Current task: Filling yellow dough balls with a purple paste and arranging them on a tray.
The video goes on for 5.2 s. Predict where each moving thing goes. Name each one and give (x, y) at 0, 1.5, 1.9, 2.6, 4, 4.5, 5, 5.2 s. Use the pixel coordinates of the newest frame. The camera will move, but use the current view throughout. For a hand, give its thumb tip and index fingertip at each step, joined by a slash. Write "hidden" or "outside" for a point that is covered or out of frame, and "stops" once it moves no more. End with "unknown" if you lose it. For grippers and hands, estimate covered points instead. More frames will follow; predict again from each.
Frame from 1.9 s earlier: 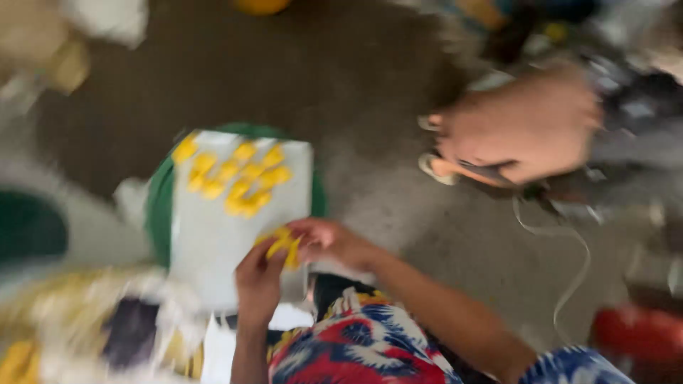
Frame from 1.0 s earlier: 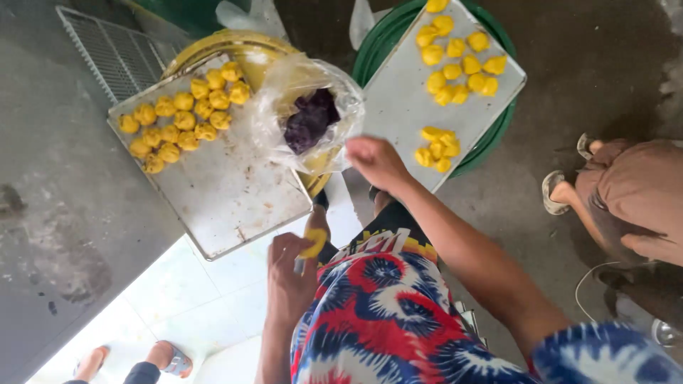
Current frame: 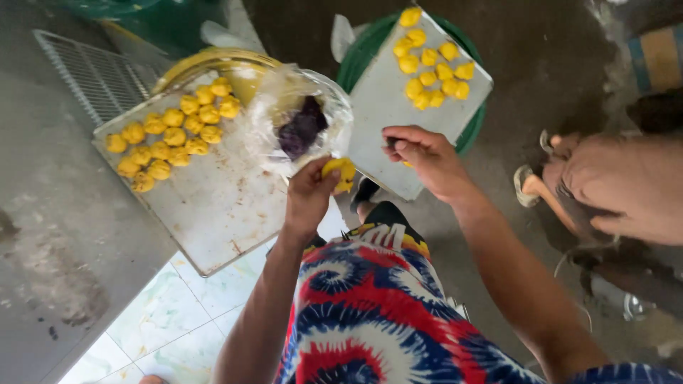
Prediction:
yellow dough ball: (339, 174) (261, 300) (256, 291) (305, 180) (506, 215) (342, 218) (259, 228) (301, 206)
small lump of purple paste: (391, 143) (263, 304) (280, 258) (307, 182) (504, 216) (344, 220) (264, 228) (306, 206)
small lump of purple paste: hidden hidden hidden (330, 152) (525, 208) (385, 148) hidden hidden
left hand: (335, 175)/(334, 161) (264, 307)/(262, 293) (258, 298)/(257, 286) (308, 189)/(300, 171) (500, 219)/(496, 195) (350, 226)/(339, 205) (260, 236)/(255, 219) (305, 213)/(300, 194)
right hand: (396, 146)/(385, 133) (290, 164)/(283, 162) (297, 162)/(293, 164) (339, 157)/(331, 141) (529, 214)/(518, 195) (390, 153)/(380, 132) (298, 143)/(299, 130) (318, 212)/(304, 187)

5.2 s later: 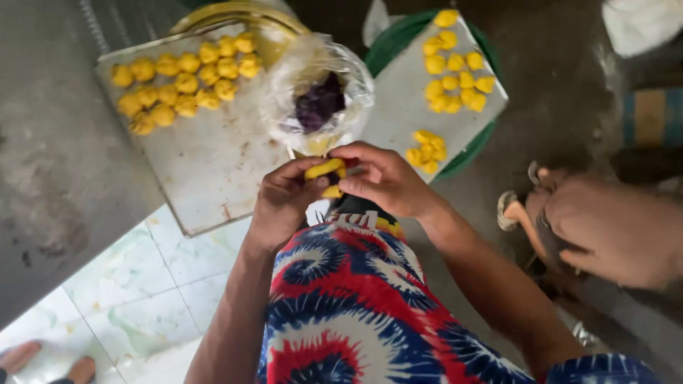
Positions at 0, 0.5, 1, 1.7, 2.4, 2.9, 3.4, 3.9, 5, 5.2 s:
yellow dough ball: (327, 177) (483, 203) (560, 212) (456, 219) (235, 83) (236, 87) (229, 93) stops
yellow dough ball: hidden hidden hidden hidden hidden hidden hidden hidden (431, 177) (441, 196)
small lump of purple paste: (332, 178) (533, 220) hidden hidden hidden hidden hidden hidden hidden hidden
small lump of purple paste: hidden hidden hidden hidden hidden hidden hidden hidden (518, 224) (510, 201)
left hand: (328, 186)/(326, 165) (524, 231)/(530, 195) (619, 257)/(645, 219) (503, 245)/(487, 224) (246, 241)/(226, 228) (246, 291)/(241, 291) (236, 277)/(230, 276) (231, 270)/(224, 263) (427, 183)/(423, 179) (438, 195)/(432, 187)
right hand: (346, 186)/(334, 158) (548, 228)/(545, 212) (631, 236)/(644, 235) (510, 261)/(506, 251) (232, 79)/(222, 77) (226, 81)/(220, 77) (233, 84)/(218, 55) (297, 90)/(288, 86) (518, 228)/(517, 217) (511, 206)/(506, 193)

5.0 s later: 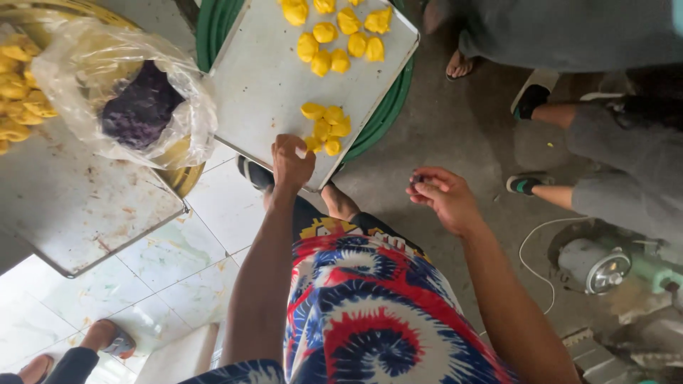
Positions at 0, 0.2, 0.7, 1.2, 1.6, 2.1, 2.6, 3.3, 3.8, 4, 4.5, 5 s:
yellow dough ball: (312, 144) (304, 171) (170, 181) (122, 209) (106, 204) (168, 200) (157, 207) (147, 254) (157, 253) (124, 232) outside (40, 82)
clear plastic bag of purple paste: (132, 100) (132, 100) (132, 100) (132, 100) (132, 100) (132, 100) (132, 100) (132, 100) (132, 100) (132, 100) (124, 100) (97, 83)
small lump of purple paste: (416, 180) (376, 161) (156, 211) (73, 240) hidden hidden hidden hidden hidden hidden hidden hidden
left hand: (310, 152)/(303, 149) (297, 173)/(289, 165) (156, 215)/(143, 181) (47, 261)/(36, 208) (55, 228)/(27, 215) (140, 249)/(128, 220) (46, 312)/outside (126, 307)/(73, 260) (142, 290)/(118, 245) (102, 253)/(88, 215) (79, 144)/(51, 121) (54, 149)/(50, 137)
right hand: (414, 186)/(415, 171) (377, 169)/(371, 152) (149, 232)/(118, 217) (102, 245)/(88, 198) (72, 288)/(11, 223) (158, 249)/(102, 231) (136, 258)/(95, 242) (113, 313)/(100, 301) (102, 300)/(67, 303) (65, 275)/(22, 280) outside (15, 82)/(12, 76)

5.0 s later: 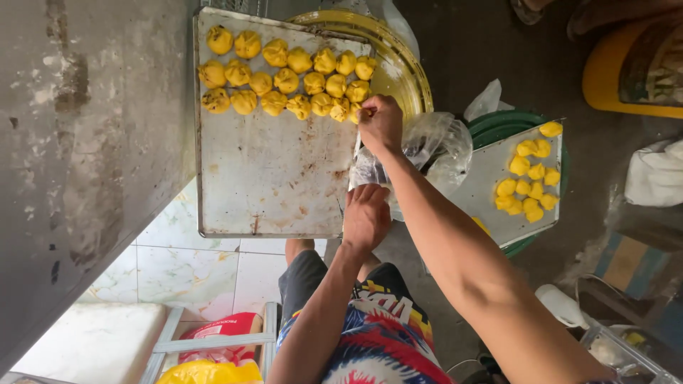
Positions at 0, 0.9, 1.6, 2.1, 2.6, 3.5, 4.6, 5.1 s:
yellow dough ball: (356, 112) (368, 140) stops
clear plastic bag of purple paste: (414, 162) (401, 183) (411, 177) (407, 178) (408, 178) (406, 177) (405, 176) (401, 170)
left hand: (382, 203)/(389, 194) (398, 227)/(408, 213) (411, 222)/(424, 171) (398, 209)/(411, 166) (396, 206)/(407, 166) (403, 210)/(417, 173) (401, 205)/(408, 167) (419, 201)/(429, 191)
right hand: (360, 112)/(362, 108) (423, 263)/(427, 259) (480, 262)/(492, 248) (420, 213)/(438, 176) (417, 214)/(438, 179) (412, 206)/(419, 176) (415, 205)/(429, 183) (475, 270)/(495, 256)

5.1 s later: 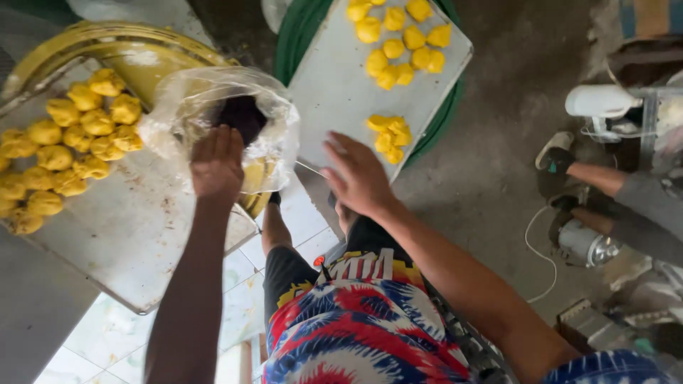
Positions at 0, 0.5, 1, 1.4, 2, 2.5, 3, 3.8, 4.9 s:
yellow dough ball: hidden (384, 121) (435, 163) (509, 212) (399, 300) outside (161, 357) (485, 216) (352, 336)
clear plastic bag of purple paste: (227, 126) (209, 125) (199, 130) stops
small lump of purple paste: hidden hidden hidden hidden hidden hidden (198, 144) (496, 224) hidden
left hand: (238, 147)/(238, 130) (248, 145)/(246, 139) (443, 175)/(427, 159) (530, 237)/(504, 201) (410, 347)/(385, 293) outside/(142, 377) (158, 356)/(158, 345) (483, 214)/(474, 186) (359, 359)/(345, 345)
right hand: (324, 168)/(323, 142) (385, 137)/(383, 120) (443, 179)/(439, 152) (522, 222)/(518, 188) (406, 304)/(392, 274) (226, 166)/(193, 158) (194, 148)/(187, 142) (512, 235)/(507, 221) (361, 350)/(352, 335)

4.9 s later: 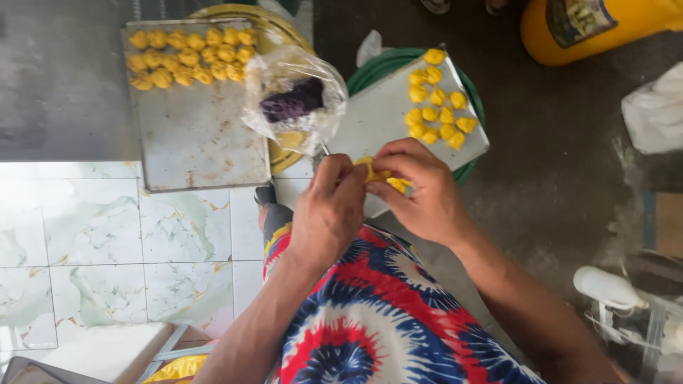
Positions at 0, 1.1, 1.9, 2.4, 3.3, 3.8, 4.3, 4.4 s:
yellow dough ball: (368, 170) (183, 120) (142, 96) stops
yellow dough ball: hidden hidden hidden (416, 179) (377, 194) (197, 186) (185, 199) (195, 193)
left hand: (366, 180)/(367, 159) (163, 107)/(167, 101) (133, 100)/(136, 87) (209, 196)/(204, 175) (378, 175)/(378, 168) (173, 167)/(174, 155) (157, 176)/(152, 159) (168, 172)/(165, 158)
right hand: (368, 182)/(370, 165) (172, 111)/(184, 101) (305, 213)/(316, 210) (418, 185)/(425, 175) (384, 181)/(385, 170) (304, 102)/(298, 81) (304, 89)/(302, 86) (300, 84)/(298, 78)

